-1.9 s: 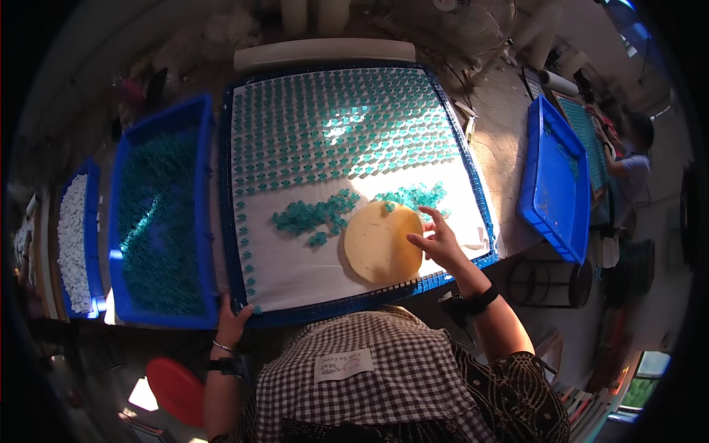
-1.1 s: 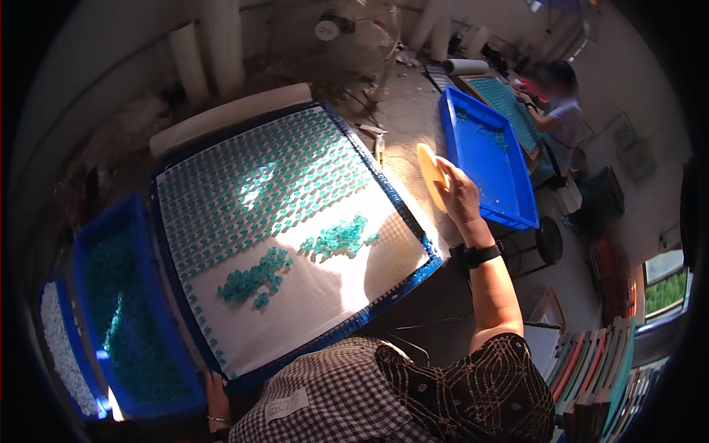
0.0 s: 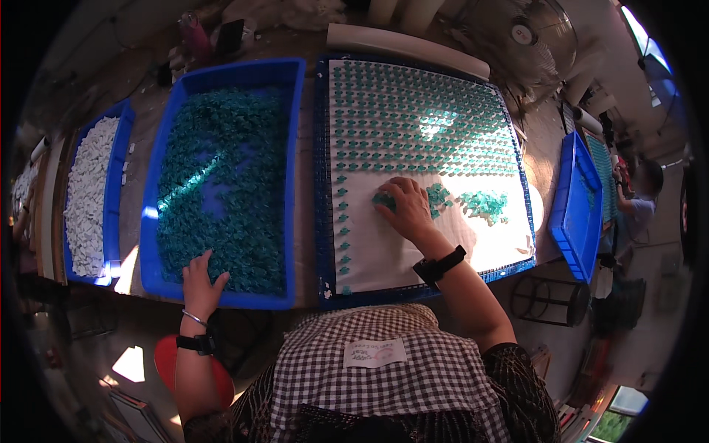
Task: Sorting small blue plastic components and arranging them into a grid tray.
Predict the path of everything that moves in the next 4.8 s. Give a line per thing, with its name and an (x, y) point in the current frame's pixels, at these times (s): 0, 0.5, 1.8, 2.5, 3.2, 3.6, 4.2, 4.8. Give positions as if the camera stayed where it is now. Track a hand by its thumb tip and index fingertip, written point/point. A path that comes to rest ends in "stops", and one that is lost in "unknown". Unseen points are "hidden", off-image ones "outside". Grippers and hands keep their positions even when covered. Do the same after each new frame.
red round stool: (191, 371) (191, 371) (181, 382) (345, 403) (373, 397) (415, 392) (415, 397) hidden
pile of teal plastic pieces: (412, 199) (410, 214) stops
left hand: (222, 278)/(207, 252) (205, 281)/(191, 265) (199, 420)/(198, 415) (356, 430)/(346, 429) (399, 424)/(391, 414) (436, 411)/(436, 404) (413, 381)/(394, 371) (399, 344)/(391, 332)
right hand: (382, 210)/(384, 190) (408, 228)/(410, 214) (371, 308)/(360, 304) (454, 328)/(446, 329) (486, 329)/(478, 331) (500, 320)/(494, 322) (497, 284)/(491, 281) (498, 268)/(494, 266)

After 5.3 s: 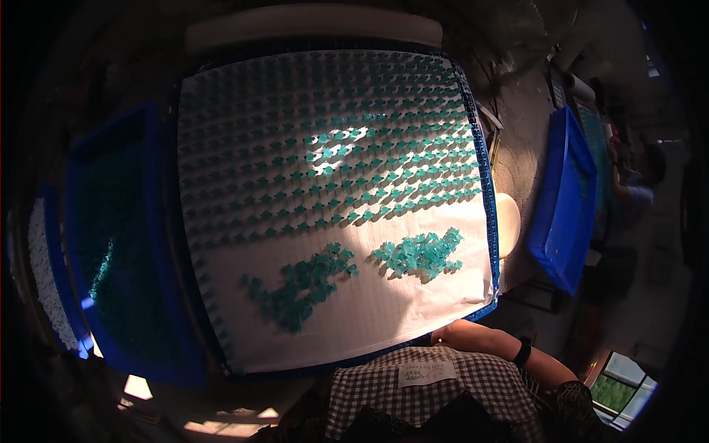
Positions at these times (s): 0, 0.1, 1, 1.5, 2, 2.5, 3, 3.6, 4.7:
small teal plastic piece: hidden hidden hidden hidden hidden hidden hidden (270, 252) (233, 261)
left hand: (323, 355)/(317, 344) (317, 359)/(312, 349) (228, 363)/(209, 348) (248, 370)/(235, 354) (271, 388)/(269, 378) (249, 382)/(247, 374) (236, 349)/(225, 336) (242, 345)/(229, 327) (247, 349)/(232, 333)
right hand: (434, 346)/(434, 342) (432, 348)/(434, 345) (435, 328)/(427, 324) (451, 305)/(440, 311) (427, 354)/(421, 346) (357, 269)/(352, 260) (340, 234)/(344, 224) (275, 255)/(279, 247) (238, 262)/(235, 253)

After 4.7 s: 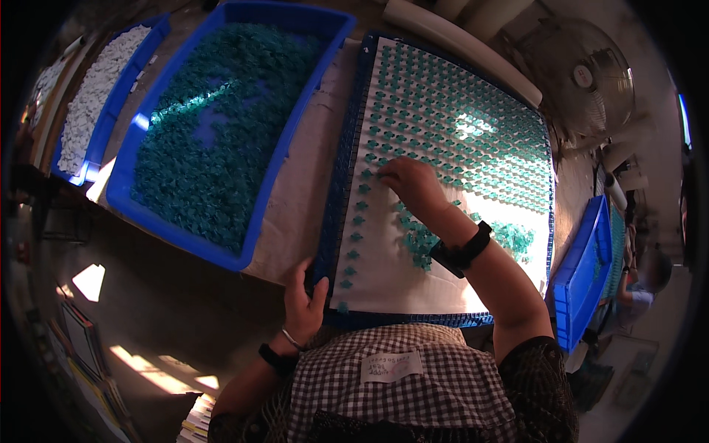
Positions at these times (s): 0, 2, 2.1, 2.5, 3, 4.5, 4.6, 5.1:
right hand: (384, 180)/(382, 172) (409, 185)/(408, 181) (409, 185)/(409, 180) (415, 201)/(413, 195) (424, 187)/(422, 182) (438, 187)/(434, 182) (435, 186)/(431, 183) (456, 209)/(456, 208)

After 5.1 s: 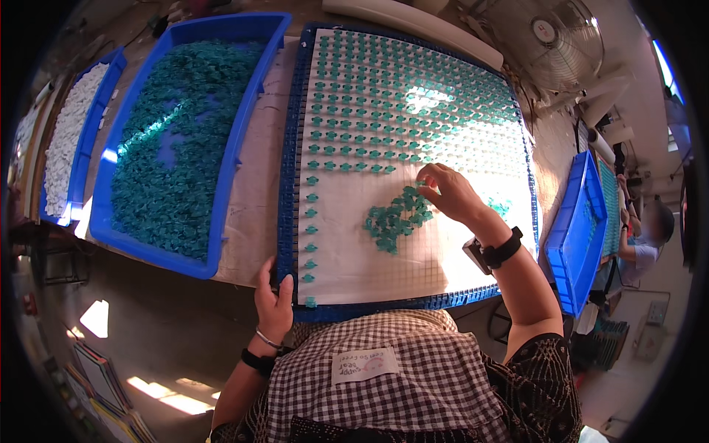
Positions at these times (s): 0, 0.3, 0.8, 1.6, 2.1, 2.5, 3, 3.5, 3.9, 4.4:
right hand: (421, 186)/(423, 185) (422, 180)/(425, 178) (421, 199)/(412, 193) (421, 177)/(418, 171) (403, 174)/(400, 167) (418, 185)/(413, 177) (425, 175)/(427, 171) (434, 181)/(433, 180) (439, 183)/(437, 179) (418, 171)/(415, 167)

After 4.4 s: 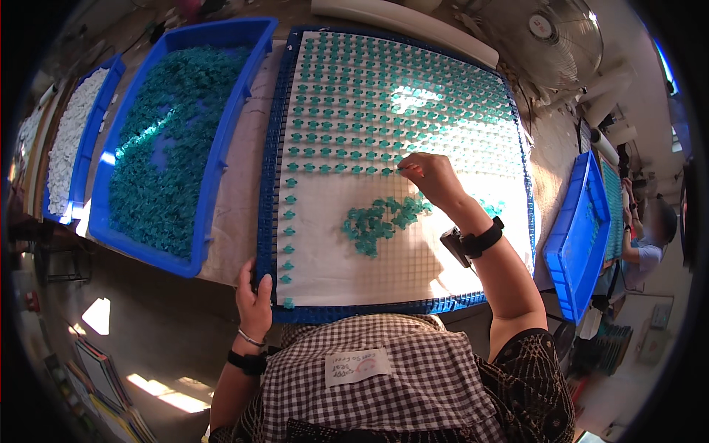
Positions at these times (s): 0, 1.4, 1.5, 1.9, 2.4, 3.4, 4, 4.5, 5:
right hand: (403, 172)/(401, 168) (423, 182)/(422, 177) (419, 175)/(417, 170) (412, 174)/(409, 168) (400, 173)/(400, 171) (435, 182)/(434, 176) (426, 182)/(425, 174) (427, 176)/(424, 171) (426, 176)/(421, 169)

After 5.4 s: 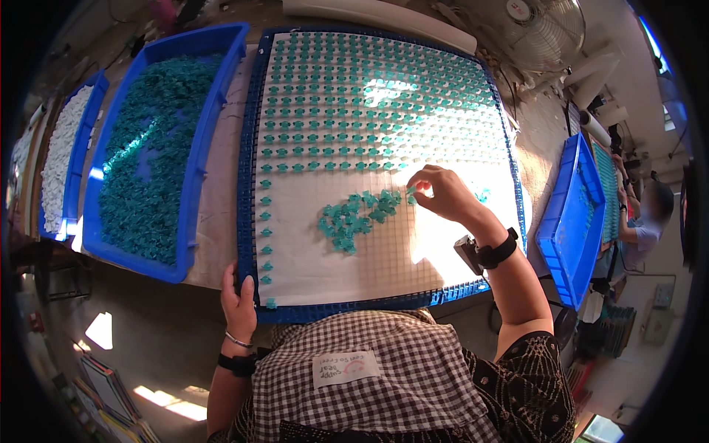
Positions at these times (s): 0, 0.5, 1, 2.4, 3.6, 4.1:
right hand: (416, 193)/(409, 187) (424, 175)/(419, 168) (423, 181)/(416, 172) (430, 190)/(428, 183) (425, 167)/(423, 160) (444, 168)/(441, 157)

